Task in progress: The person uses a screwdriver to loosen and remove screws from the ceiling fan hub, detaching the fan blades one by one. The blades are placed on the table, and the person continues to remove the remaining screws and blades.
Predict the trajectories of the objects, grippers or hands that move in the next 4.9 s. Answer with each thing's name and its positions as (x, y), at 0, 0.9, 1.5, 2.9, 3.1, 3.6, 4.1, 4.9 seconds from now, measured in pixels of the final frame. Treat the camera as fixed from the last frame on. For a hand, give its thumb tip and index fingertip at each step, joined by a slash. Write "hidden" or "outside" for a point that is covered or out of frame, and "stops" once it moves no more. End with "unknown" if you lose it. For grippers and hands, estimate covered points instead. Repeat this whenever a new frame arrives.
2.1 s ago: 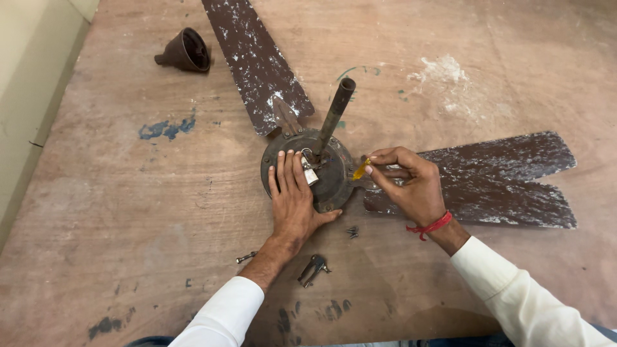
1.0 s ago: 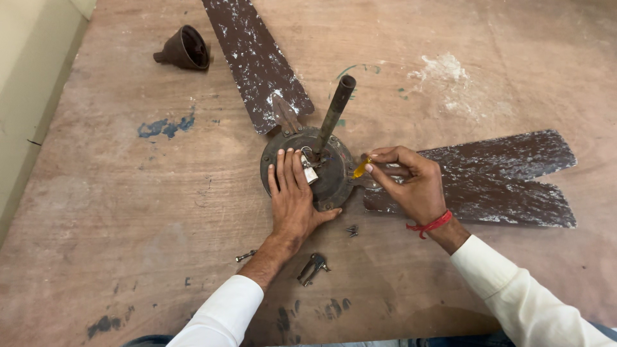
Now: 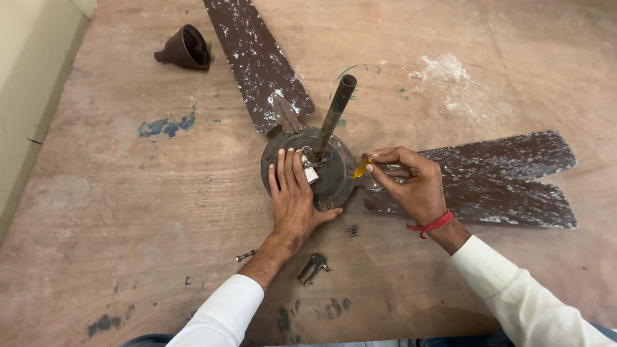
yellow screwdriver: (362, 168) (363, 167) (363, 169) (386, 178) (403, 204) (416, 228) (418, 237) outside
left hand: (341, 215)/(296, 152) (341, 215)/(297, 152) (341, 214)/(297, 152) (341, 214)/(291, 155) (345, 218)/(290, 158) (322, 213)/(299, 176) (320, 255)/(318, 199) (319, 254)/(319, 199)
right hand: (372, 169)/(373, 159) (370, 169)/(369, 152) (371, 169)/(371, 153) (400, 171)/(403, 155) (421, 188)/(415, 176) (424, 205)/(405, 195) (413, 206)/(401, 202) outside

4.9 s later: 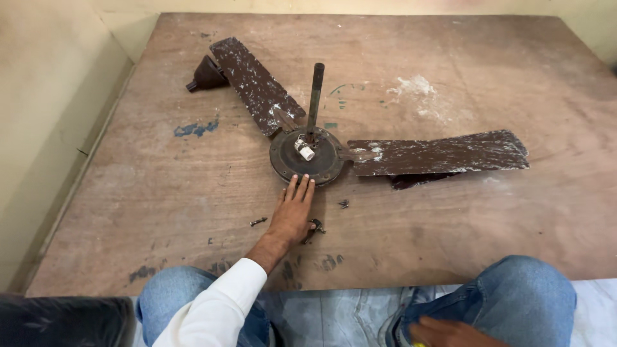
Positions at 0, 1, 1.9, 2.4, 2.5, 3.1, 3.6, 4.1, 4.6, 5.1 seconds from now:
yellow screwdriver: (418, 344) hidden (364, 164) (366, 171) (366, 175) (390, 189) (383, 191) (382, 201) (377, 222) (368, 210)
left hand: (313, 228)/(311, 180) (314, 220)/(309, 183) (313, 221)/(313, 180) (310, 214)/(312, 183) (308, 213)/(310, 184) (307, 212)/(302, 183) (308, 215)/(306, 182) (317, 214)/(315, 183) (311, 213)/(320, 182) (311, 223)/(323, 185)
right hand: outside/(414, 346) (372, 230)/(365, 246) (371, 165)/(372, 160) (371, 172)/(374, 167) (371, 175)/(374, 170) (393, 190)/(396, 185) (387, 183)/(385, 184) (383, 184)/(379, 193) (372, 200)/(361, 200) (355, 209)/(347, 203)

